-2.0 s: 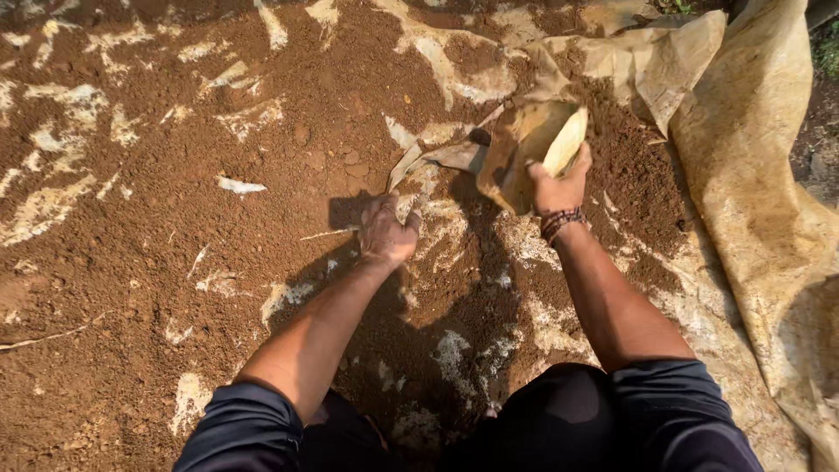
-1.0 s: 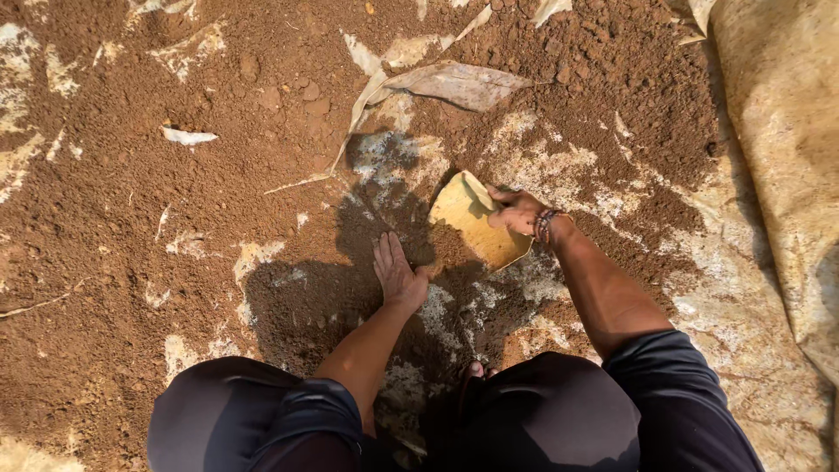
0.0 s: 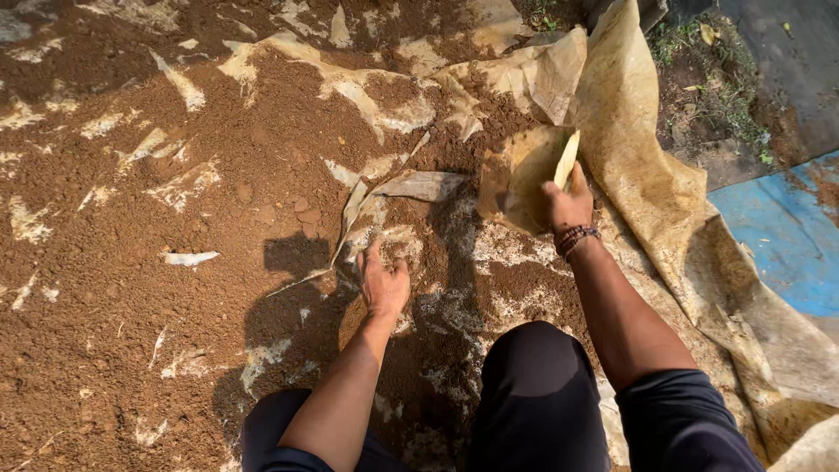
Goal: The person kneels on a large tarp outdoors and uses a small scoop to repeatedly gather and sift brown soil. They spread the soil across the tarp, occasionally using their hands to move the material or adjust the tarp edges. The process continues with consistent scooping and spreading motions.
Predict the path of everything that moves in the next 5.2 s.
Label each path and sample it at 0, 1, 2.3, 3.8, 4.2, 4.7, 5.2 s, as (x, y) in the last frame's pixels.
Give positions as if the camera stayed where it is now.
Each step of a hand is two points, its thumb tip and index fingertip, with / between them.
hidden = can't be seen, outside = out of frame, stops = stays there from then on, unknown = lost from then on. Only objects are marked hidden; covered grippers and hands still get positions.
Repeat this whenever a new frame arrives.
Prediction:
yellow plastic scoop: (531, 177) (540, 207) (540, 207) (540, 207) (558, 221) (519, 115) (478, 176)
torn translucent plastic tarp: (422, 185) (422, 185) (396, 87) (373, 87) (380, 104) (412, 99) (412, 99)
left hand: (401, 260)/(375, 234) (386, 228)/(373, 205) (325, 88)/(332, 117) (272, 87)/(272, 105) (323, 102)/(305, 112) (429, 236)/(407, 210) (433, 235)/(401, 204)
right hand: (547, 186)/(579, 160) (526, 135)/(541, 135) outside (541, 112)/(545, 113) (558, 218)/(557, 199) (513, 158)/(490, 101) (476, 208)/(447, 193)

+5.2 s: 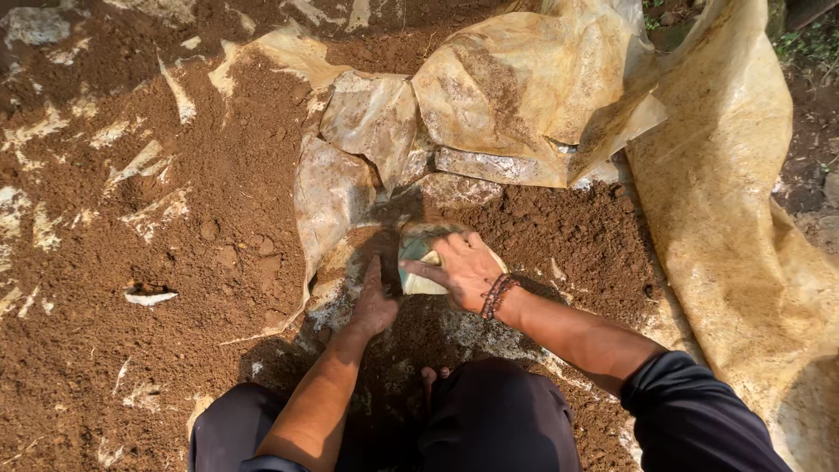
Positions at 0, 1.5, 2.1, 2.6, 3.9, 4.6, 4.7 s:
yellow plastic scoop: (426, 258) (742, 188) (724, 193) (602, 183) (551, 262) (588, 314) (561, 259)
left hand: (402, 294)/(375, 254) (440, 282)/(408, 246) (447, 284)/(417, 244) (451, 287)/(416, 250) (477, 245)/(460, 224) (413, 292)/(400, 278) (411, 306)/(395, 293)
right hand: (447, 276)/(407, 260) (697, 227)/(729, 167) (681, 228)/(715, 172) (575, 230)/(579, 169) (531, 271)/(578, 255) (619, 324)/(608, 324) (598, 249)/(586, 245)

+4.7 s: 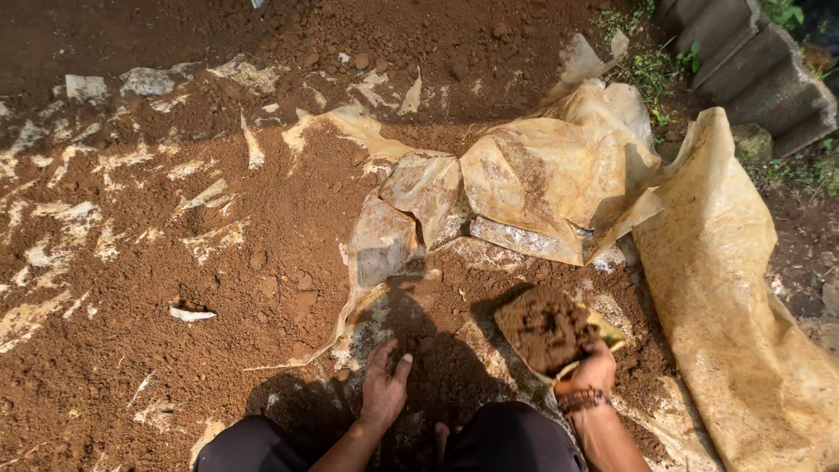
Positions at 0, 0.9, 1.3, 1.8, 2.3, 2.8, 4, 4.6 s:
yellow plastic scoop: (557, 333) (555, 288) (446, 334) (429, 300) (465, 272) (442, 305) (464, 346) (528, 394)
left hand: (407, 356)/(393, 340) (432, 373)/(390, 343) (428, 381)/(392, 360) (435, 380)/(400, 354) (435, 381)/(403, 353) (434, 381)/(402, 356) (432, 382)/(409, 358) (438, 367)/(428, 349)
right hand: (594, 332)/(583, 327) (569, 287)/(583, 239) (457, 354)/(417, 324) (451, 321)/(414, 282) (488, 298)/(454, 257) (466, 322)/(429, 285) (481, 370)/(451, 323) (540, 400)/(567, 365)

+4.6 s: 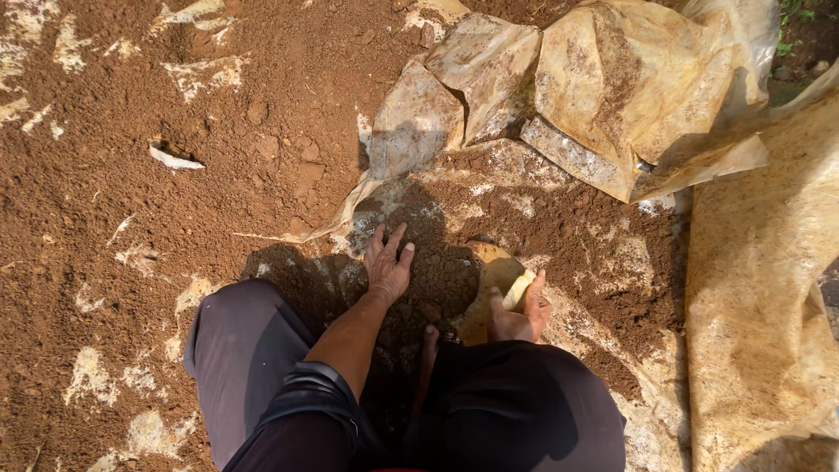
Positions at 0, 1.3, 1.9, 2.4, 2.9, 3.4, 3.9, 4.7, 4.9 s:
yellow plastic scoop: (496, 291) (533, 142) (435, 251) (426, 240) (553, 46) (431, 87) (387, 59) (397, 10) outside
torn translucent plastic tarp: (516, 81) (516, 81) (516, 81) (516, 81) (516, 81) (493, 6) (487, 85) (466, 97) (444, 118)
left hand: (413, 248)/(404, 227) (385, 294)/(353, 248) (387, 302)/(363, 243) (419, 254)/(389, 221) (336, 218)/(335, 206) (316, 198)/(307, 187) (265, 207)/(254, 213) (224, 198)/(165, 171) (198, 180)/(144, 126)
right hand: (506, 299)/(540, 275) (570, 123)/(578, 115) (442, 236)/(447, 207) (440, 223)/(446, 204) (600, 45)/(579, 67) (484, 69)/(472, 52) (387, 88)/outside (387, 30)/outside outside

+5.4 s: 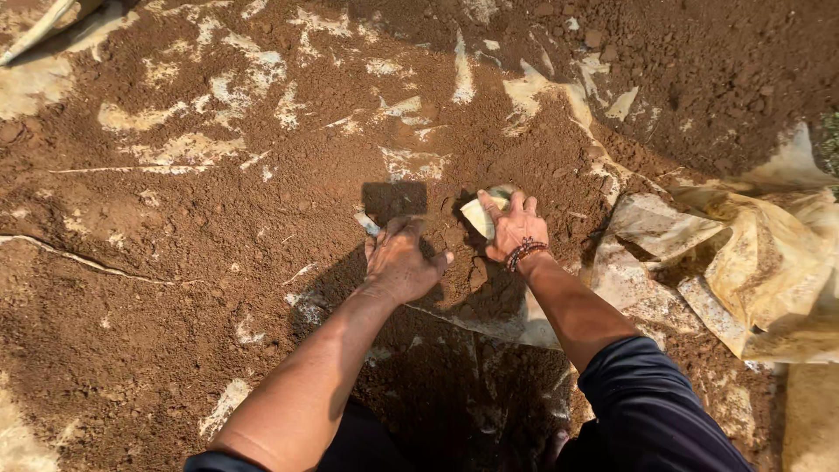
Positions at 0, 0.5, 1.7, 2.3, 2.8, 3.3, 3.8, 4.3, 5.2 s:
yellow plastic scoop: (485, 214) (525, 196) (546, 318) (541, 295) (511, 272) (500, 241) (728, 82) (575, 130) (453, 210)
torn translucent plastic tarp: (649, 262) (649, 262) (652, 262) (664, 248) (666, 239) (654, 228) (647, 241) (646, 235) (671, 237)
left hand: (453, 258)/(420, 224) (461, 256)/(436, 220) (457, 288)/(458, 262) (461, 335)/(457, 315) (458, 330)/(462, 298) (449, 326)/(450, 297) (450, 318)/(448, 291) (400, 315)/(407, 291) (386, 287)/(369, 258)
right hand: (494, 256)/(483, 194) (531, 226)/(534, 169) (579, 322)/(579, 336) (546, 303)/(590, 319) (522, 260)/(556, 286) (518, 267)/(508, 272) (754, 92)/(697, 107) (572, 155)/(617, 105) (474, 225)/(444, 181)

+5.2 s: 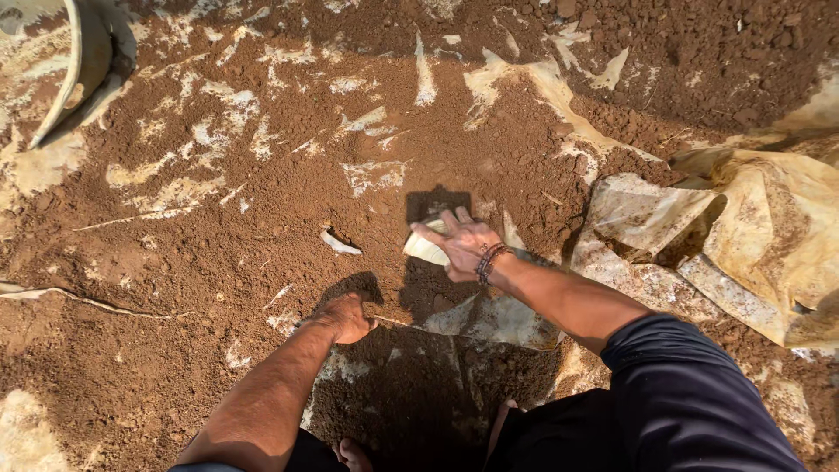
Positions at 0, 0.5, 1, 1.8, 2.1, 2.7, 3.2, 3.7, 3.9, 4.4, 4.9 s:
yellow plastic scoop: (430, 241) (516, 233) (493, 247) (507, 289) (660, 2) (442, 170) (551, 99) (460, 228) (515, 146) (449, 222) (481, 229)
torn translucent plastic tarp: (623, 249) (613, 249) (613, 249) (613, 249) (613, 249) (613, 249) (572, 247) (602, 229) stops
left hand: (376, 322)/(362, 295) (442, 275)/(405, 243) (451, 249)/(439, 236) (369, 256)/(366, 256) (397, 276)/(382, 271) (407, 296)/(378, 284) (422, 314)/(394, 286) (434, 326)/(402, 297) (436, 328)/(409, 306) (436, 327)/(413, 307) (443, 327)/(409, 296)
right hand: (454, 253)/(417, 214) (522, 228)/(541, 188) (508, 239)/(515, 204) (543, 284)/(532, 279) outside/(685, 27) (453, 202)/(438, 149) (552, 116)/(575, 53) (481, 244)/(473, 190) (516, 170)/(530, 112) (464, 232)/(446, 185) (498, 249)/(494, 198)

